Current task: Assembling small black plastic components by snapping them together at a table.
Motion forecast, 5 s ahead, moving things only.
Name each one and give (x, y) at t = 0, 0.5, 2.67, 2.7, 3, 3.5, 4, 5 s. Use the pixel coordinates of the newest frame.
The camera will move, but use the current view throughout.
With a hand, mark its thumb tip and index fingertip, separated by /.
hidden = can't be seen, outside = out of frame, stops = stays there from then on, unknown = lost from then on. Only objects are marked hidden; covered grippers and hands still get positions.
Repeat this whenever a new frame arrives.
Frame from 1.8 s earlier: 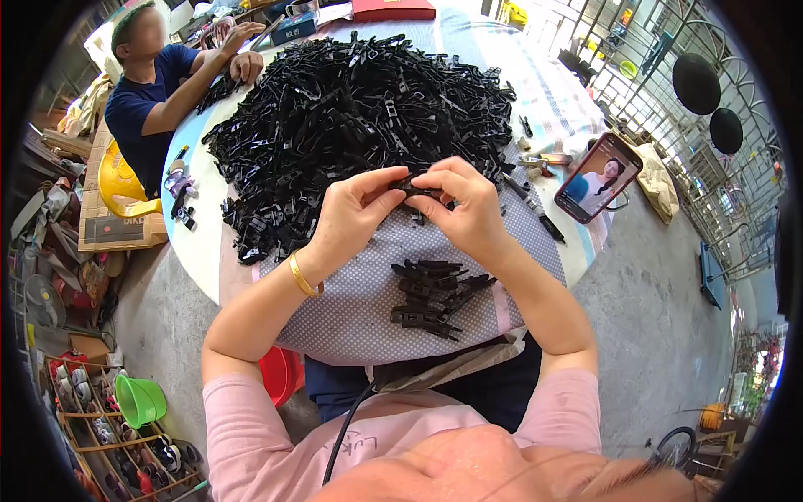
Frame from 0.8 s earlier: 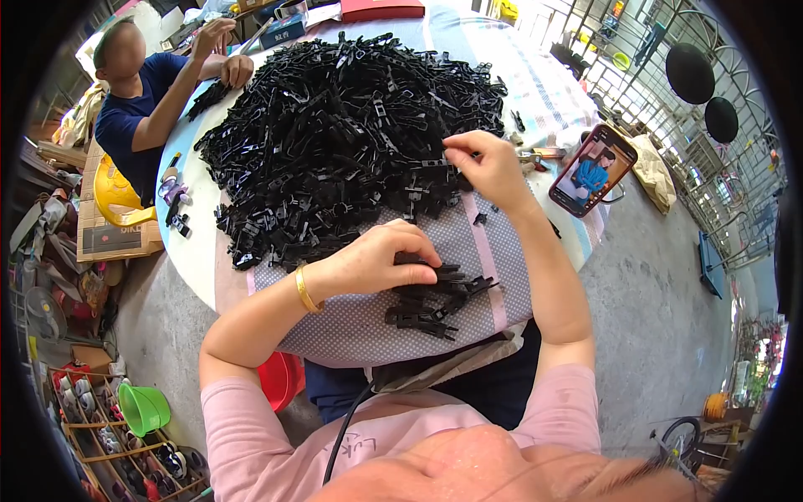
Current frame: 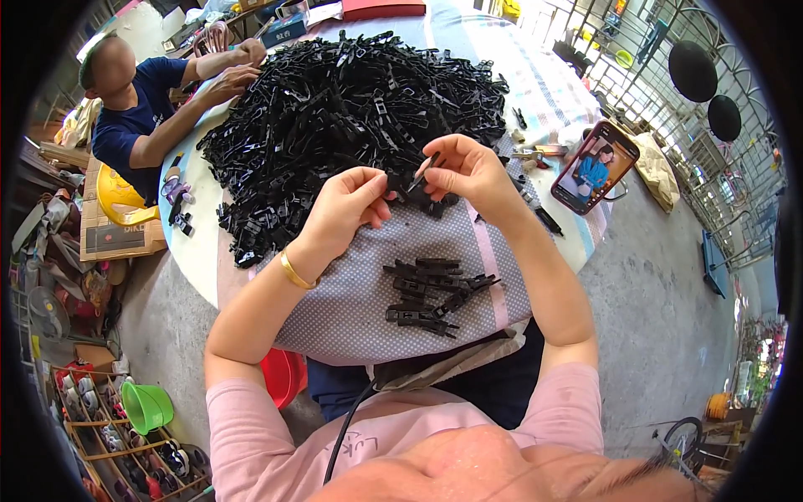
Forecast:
black plastic clip: (422, 173) (404, 188) hidden hidden hidden hidden hidden hidden
left hand: (383, 178)/(389, 181) (381, 185)/(392, 180) (393, 181)/(397, 179) (393, 182)/(397, 180) (402, 197)/(400, 181) (404, 208)/(398, 183) (398, 203)/(398, 186) (396, 208)/(394, 197)
right hand: (426, 172)/(424, 154) (410, 197)/(409, 180) (414, 188)/(413, 180) (413, 187)/(413, 179) (415, 183)/(414, 174) (416, 191)/(417, 181) (415, 192)/(413, 152) (437, 151)/(439, 129)

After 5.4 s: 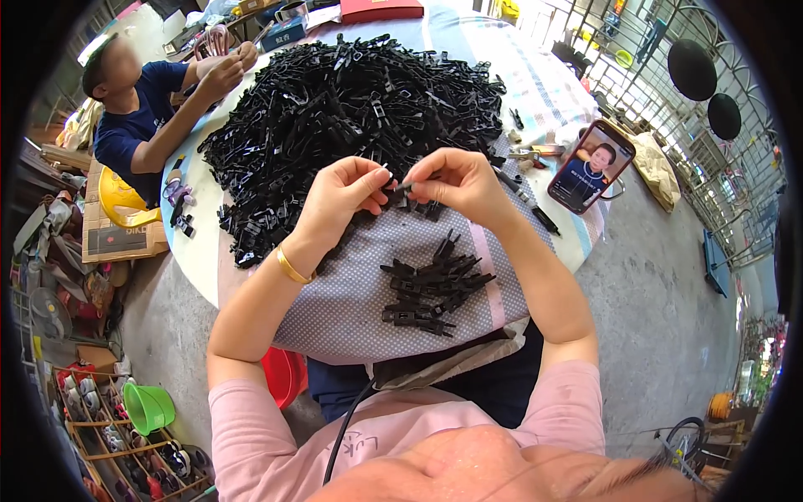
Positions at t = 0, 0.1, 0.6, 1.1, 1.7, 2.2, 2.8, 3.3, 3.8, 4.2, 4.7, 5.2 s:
black plastic clip: (405, 188) (404, 189) (393, 189) (408, 192) (418, 208) hidden hidden hidden hidden hidden hidden hidden
black plastic clip: hidden hidden hidden hidden hidden hidden (432, 160) (394, 182) (400, 184) (406, 195) hidden hidden
left hand: (384, 174)/(384, 178) (380, 176)/(384, 183) (370, 178)/(387, 177) (384, 201)/(390, 181) (402, 226)/(409, 205) (407, 221)/(402, 201) (381, 191)/(383, 185) (377, 181)/(386, 170) (384, 194)/(385, 160) (394, 208)/(399, 174) (408, 220)/(408, 207) (395, 197)/(393, 190)
right hand: (414, 187)/(411, 176) (404, 197)/(399, 181) (400, 200)/(400, 180) (397, 205)/(399, 166) (445, 157)/(426, 146) (423, 167)/(417, 149) (432, 166)/(426, 148) (404, 186)/(395, 174) (398, 200)/(398, 163) (422, 184)/(412, 174) (423, 157)/(426, 142) (422, 161)/(420, 143)

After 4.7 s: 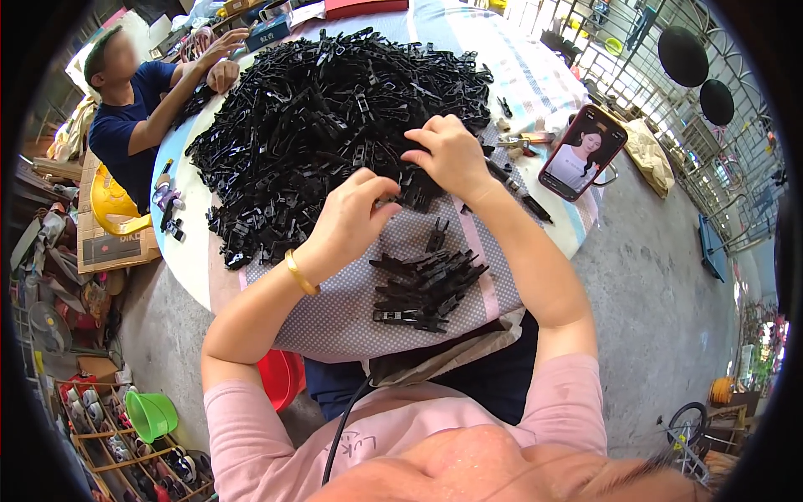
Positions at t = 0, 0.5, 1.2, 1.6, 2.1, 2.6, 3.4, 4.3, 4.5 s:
black plastic clip: hidden (412, 147) (382, 177) (377, 185) (379, 180) (374, 187) (399, 181) hidden hidden
left hand: (398, 214)/(397, 200) (383, 191)/(381, 184) (361, 169)/(373, 175) (359, 170)/(374, 179) (366, 173)/(378, 175) (356, 169)/(370, 174) (378, 195)/(383, 178) (409, 207)/(403, 191) (407, 213)/(399, 200)
right hand: (411, 149)/(414, 134) (410, 154)/(407, 135) (391, 179)/(384, 164) (389, 186)/(383, 173) (391, 188)/(382, 172) (392, 194)/(380, 180) (394, 195)/(393, 166) (412, 144)/(411, 122) (422, 141)/(420, 120)

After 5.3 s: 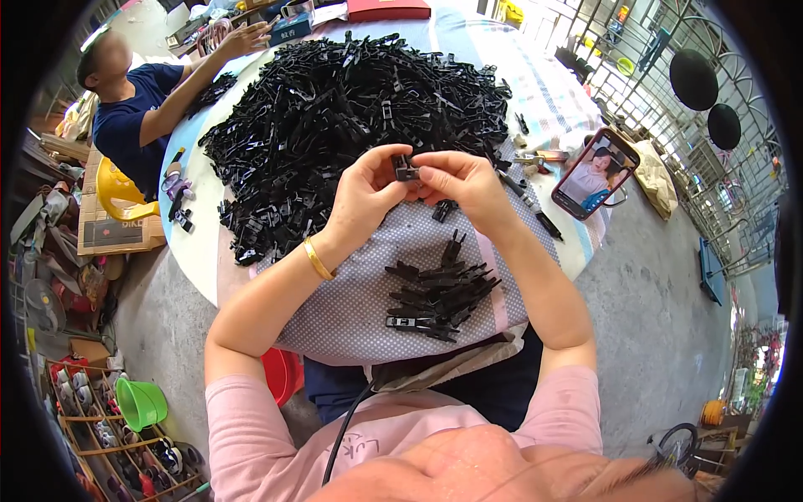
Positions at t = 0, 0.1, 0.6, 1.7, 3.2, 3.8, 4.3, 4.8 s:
black plastic clip: (406, 169) (404, 171) (399, 179) (413, 181) (415, 182) (431, 211) hidden hidden
left hand: (408, 180)/(408, 156) (402, 180)/(401, 151) (403, 187)/(396, 162) (392, 186)/(393, 144) (404, 203)/(412, 156) (416, 221)/(425, 206) (442, 227)/(428, 222) (416, 183)/(415, 182)
right hand: (424, 171)/(415, 163) (420, 177)/(412, 166) (409, 188)/(408, 171) (410, 198)/(412, 167) (416, 191)/(418, 164) (485, 122)/(459, 130) (460, 153)/(464, 142) (460, 143)/(466, 136)

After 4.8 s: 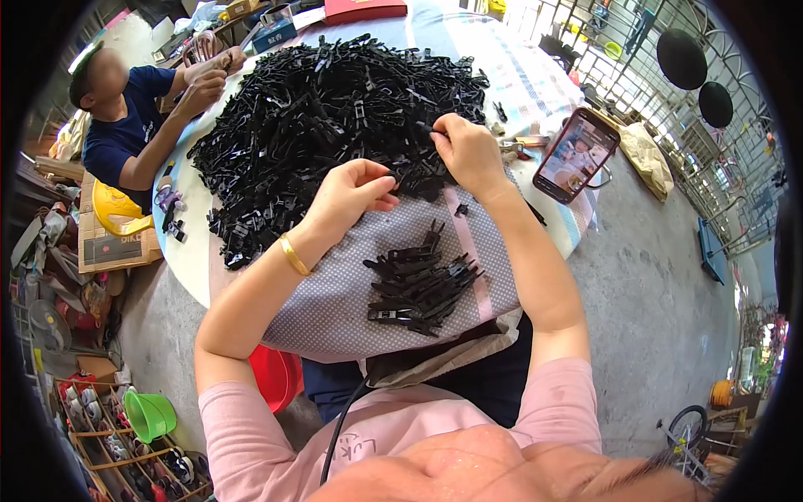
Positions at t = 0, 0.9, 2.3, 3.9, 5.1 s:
black plastic clip: (429, 129) (380, 178) hidden hidden hidden
left hand: (389, 180)/(389, 178) (369, 190)/(370, 166) (403, 194)/(392, 183) (372, 182)/(378, 168) (374, 183)/(377, 148)
right hand: (433, 137)/(438, 130) (390, 185)/(385, 170) (411, 145)/(419, 137) (390, 184)/(383, 170) (394, 190)/(388, 166)

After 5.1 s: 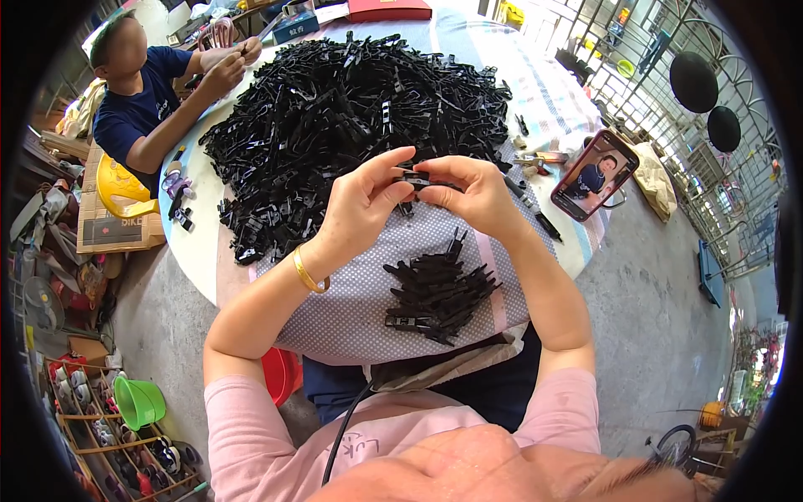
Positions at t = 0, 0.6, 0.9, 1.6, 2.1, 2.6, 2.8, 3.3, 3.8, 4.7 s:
black plastic clip: (417, 177) (430, 254) hidden hidden hidden hidden hidden hidden hidden hidden
black plastic clip: hidden hidden hidden (412, 175) (408, 184) (414, 174) (419, 180) (426, 255) (431, 252) (431, 252)
black plastic clip: hidden hidden hidden hidden hidden hidden hidden hidden (457, 135) (418, 183)
left hand: (402, 186)/(407, 151) (432, 247)/(434, 240) (399, 218)/(407, 203) (408, 196)/(405, 158) (401, 196)/(412, 157) (402, 189)/(403, 154) (408, 196)/(409, 156) (429, 248)/(431, 238) (412, 178)/(408, 176) (400, 176)/(409, 179)
right hand: (423, 195)/(416, 170) (445, 147)/(447, 131) (430, 152)/(433, 136) (425, 180)/(423, 158) (422, 190)/(413, 174) (417, 185)/(415, 162) (425, 189)/(420, 163) (443, 148)/(442, 129) (453, 148)/(450, 123) (420, 192)/(418, 175)

